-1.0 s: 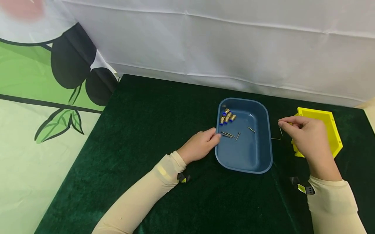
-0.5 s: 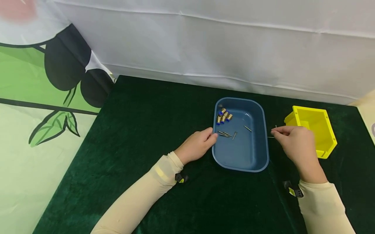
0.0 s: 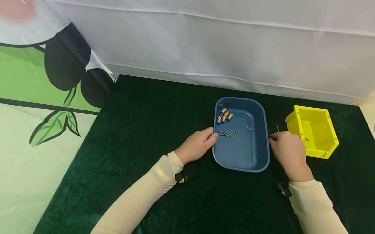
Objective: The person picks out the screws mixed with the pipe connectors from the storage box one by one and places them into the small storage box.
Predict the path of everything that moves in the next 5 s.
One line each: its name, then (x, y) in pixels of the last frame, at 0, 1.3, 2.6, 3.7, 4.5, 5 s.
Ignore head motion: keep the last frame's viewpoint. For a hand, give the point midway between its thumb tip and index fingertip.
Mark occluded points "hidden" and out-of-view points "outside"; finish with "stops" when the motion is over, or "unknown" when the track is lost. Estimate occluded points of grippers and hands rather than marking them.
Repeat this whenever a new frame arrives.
thin metal screw: (270, 138) (300, 127) hidden hidden hidden hidden
thin metal screw: (278, 128) (278, 128) (278, 128) hidden (272, 123) (287, 120)
right hand: (263, 137) (297, 126) (275, 129) (268, 129) (268, 124) (281, 119)

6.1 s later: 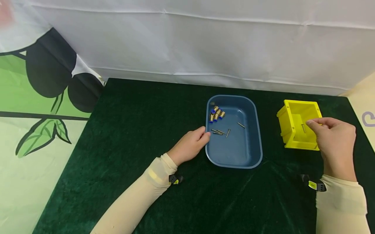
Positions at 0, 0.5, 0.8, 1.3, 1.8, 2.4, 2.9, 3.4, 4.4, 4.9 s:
thin metal screw: (215, 131) (215, 131) (215, 131) (215, 131) (215, 131) (215, 131) (215, 131) (222, 133) (223, 126) (232, 116)
left hand: (203, 137) (203, 137) (203, 137) (203, 137) (204, 137) (203, 138) (205, 138) (213, 140) stops
right hand: (304, 119) (282, 118) (264, 119) (234, 119) (220, 115) (213, 119) (211, 128) (216, 131) (218, 126) (227, 116)

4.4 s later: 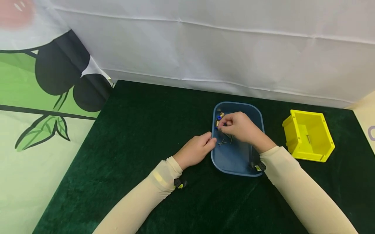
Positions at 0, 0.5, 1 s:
thin metal screw: (220, 129) (227, 119) (244, 115)
right hand: (214, 129) (223, 119) (241, 116)

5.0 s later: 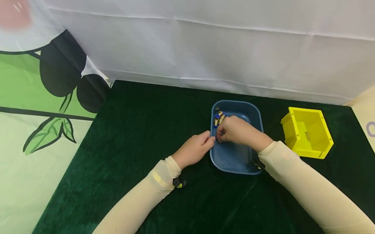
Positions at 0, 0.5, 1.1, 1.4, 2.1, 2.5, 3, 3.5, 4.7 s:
thin metal screw: (220, 140) (218, 141) (219, 140) (222, 136) (264, 132) (307, 136) (307, 137) hidden hidden
right hand: (213, 139) (212, 142) (212, 140) (216, 136) (259, 130) (300, 130) (306, 135) (259, 131) (220, 127)

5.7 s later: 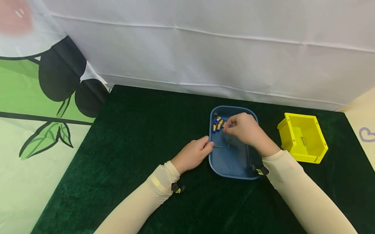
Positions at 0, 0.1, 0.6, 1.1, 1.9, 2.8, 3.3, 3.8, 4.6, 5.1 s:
thin metal screw: (225, 131) (227, 129) (250, 124) (295, 131) (298, 150) stops
thin metal screw: (218, 147) (218, 147) (218, 147) (218, 147) (218, 147) (218, 147) (218, 147) (216, 147) (223, 130) (264, 127)
right hand: (220, 130) (222, 128) (246, 124) (289, 129) (294, 135) (219, 134) (210, 141) (210, 146) (219, 131) (259, 127)

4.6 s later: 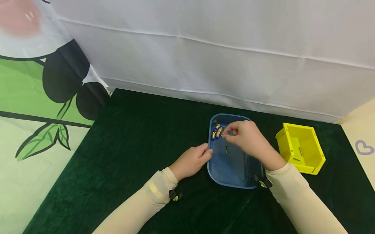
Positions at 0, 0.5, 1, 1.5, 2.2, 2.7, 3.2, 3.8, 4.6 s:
thin metal screw: (223, 136) (263, 135) (303, 150) (302, 152) hidden hidden hidden hidden hidden
thin metal screw: (226, 150) (226, 150) (226, 150) (226, 150) (226, 150) (226, 150) (226, 150) (227, 148) (236, 133)
right hand: (218, 137) (259, 135) (297, 145) (298, 148) (242, 136) (223, 134) (222, 148) (223, 147) (232, 133)

